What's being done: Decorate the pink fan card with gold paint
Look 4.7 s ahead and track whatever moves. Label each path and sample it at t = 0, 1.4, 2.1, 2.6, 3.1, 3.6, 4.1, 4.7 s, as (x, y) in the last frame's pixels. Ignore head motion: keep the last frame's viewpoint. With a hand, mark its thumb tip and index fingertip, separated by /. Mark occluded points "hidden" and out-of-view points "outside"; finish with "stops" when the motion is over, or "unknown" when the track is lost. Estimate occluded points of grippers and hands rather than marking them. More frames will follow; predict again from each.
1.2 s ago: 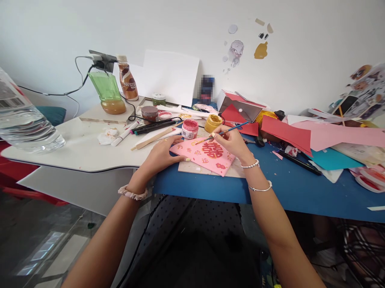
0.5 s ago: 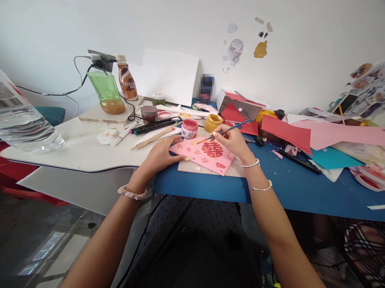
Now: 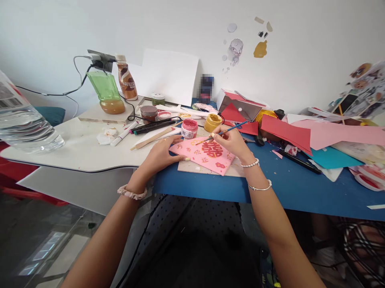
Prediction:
blue paintbrush: (226, 130) (226, 130) (227, 130) (227, 130) (227, 130) (227, 130) (245, 111) (229, 114)
right hand: (213, 136)/(213, 138) (215, 133)/(215, 136) (216, 134)/(216, 137) (216, 133)/(217, 136) (217, 133)/(217, 136) (217, 133)/(217, 136) (233, 110)/(231, 116) (222, 113)/(220, 114)

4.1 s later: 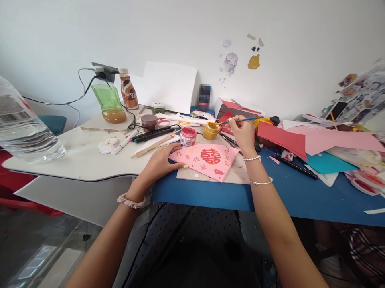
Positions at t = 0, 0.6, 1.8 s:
blue paintbrush: (241, 120) (226, 122) (226, 122)
right hand: (230, 119)/(228, 124) (220, 121)/(218, 122) (220, 122)/(218, 122)

